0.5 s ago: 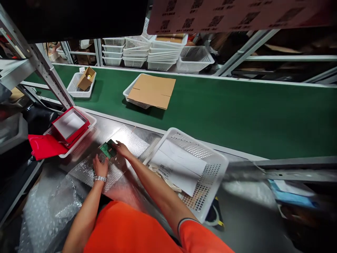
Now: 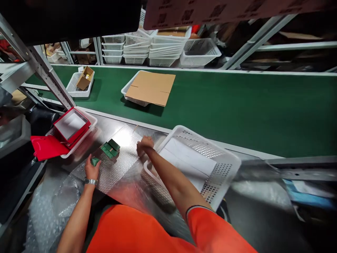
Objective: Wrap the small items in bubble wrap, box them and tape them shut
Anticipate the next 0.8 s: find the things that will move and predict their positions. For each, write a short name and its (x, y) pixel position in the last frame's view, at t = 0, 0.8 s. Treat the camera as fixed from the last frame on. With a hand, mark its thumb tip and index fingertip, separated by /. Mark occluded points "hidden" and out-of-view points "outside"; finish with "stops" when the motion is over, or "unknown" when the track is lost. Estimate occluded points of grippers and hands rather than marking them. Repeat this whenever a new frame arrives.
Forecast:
small green box: (95, 161) (110, 148)
left hand: (98, 161)/(93, 154) (112, 150)/(108, 141)

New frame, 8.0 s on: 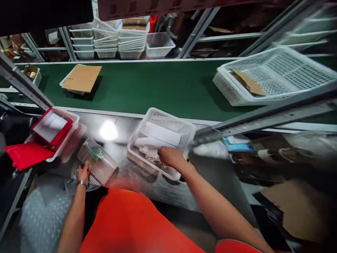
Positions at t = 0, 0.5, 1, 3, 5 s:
bubble wrap sheet: (97, 162) (97, 164) (100, 157) (102, 164) (99, 177)
left hand: (90, 158)/(88, 161) (92, 162)/(86, 162) (99, 158)/(95, 156) (88, 192)/(86, 189) (83, 175)/(81, 183)
right hand: (153, 155)/(151, 154) (91, 154)/(94, 148) (104, 153)/(109, 140) (109, 151)/(114, 136) (105, 160)/(104, 148)

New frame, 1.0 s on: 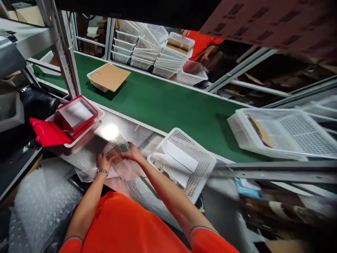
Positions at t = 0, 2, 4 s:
bubble wrap sheet: (113, 157) (114, 165) (109, 177)
left hand: (111, 158)/(107, 155) (93, 188)/(89, 184) (93, 169)/(90, 177)
right hand: (120, 155)/(126, 143) (125, 155)/(134, 141) (118, 162)/(121, 150)

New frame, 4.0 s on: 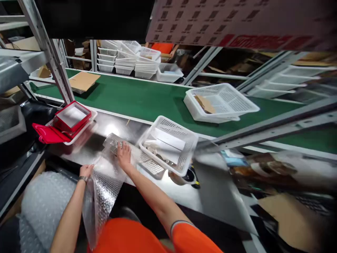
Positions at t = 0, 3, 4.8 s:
bubble wrap sheet: (110, 169) (108, 166) (112, 154)
left hand: (94, 164)/(92, 171) (93, 178)/(95, 165) unknown
right hand: (116, 154)/(117, 142) (135, 210)/(128, 200) (112, 154)/(114, 143)

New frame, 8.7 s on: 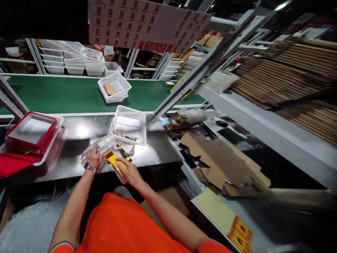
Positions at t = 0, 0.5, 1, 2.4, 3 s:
bubble wrap sheet: (99, 150) (101, 146) (103, 144) (101, 156) (97, 156)
yellow tape dispenser with tape roll: (116, 164) (138, 159) (154, 156) stops
left hand: (100, 155)/(101, 151) (103, 153)/(99, 148) (104, 149)/(98, 135) (100, 157)/(99, 151) (104, 158)/(98, 150)

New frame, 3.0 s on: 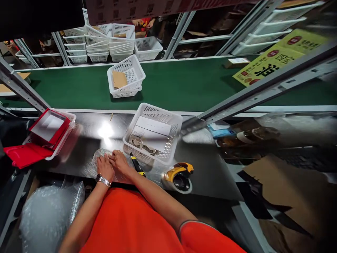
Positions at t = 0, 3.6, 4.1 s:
yellow tape dispenser with tape roll: (179, 178) (106, 160) (122, 176)
right hand: (109, 160)/(109, 161) (108, 152)/(105, 153) (121, 169)/(122, 172)

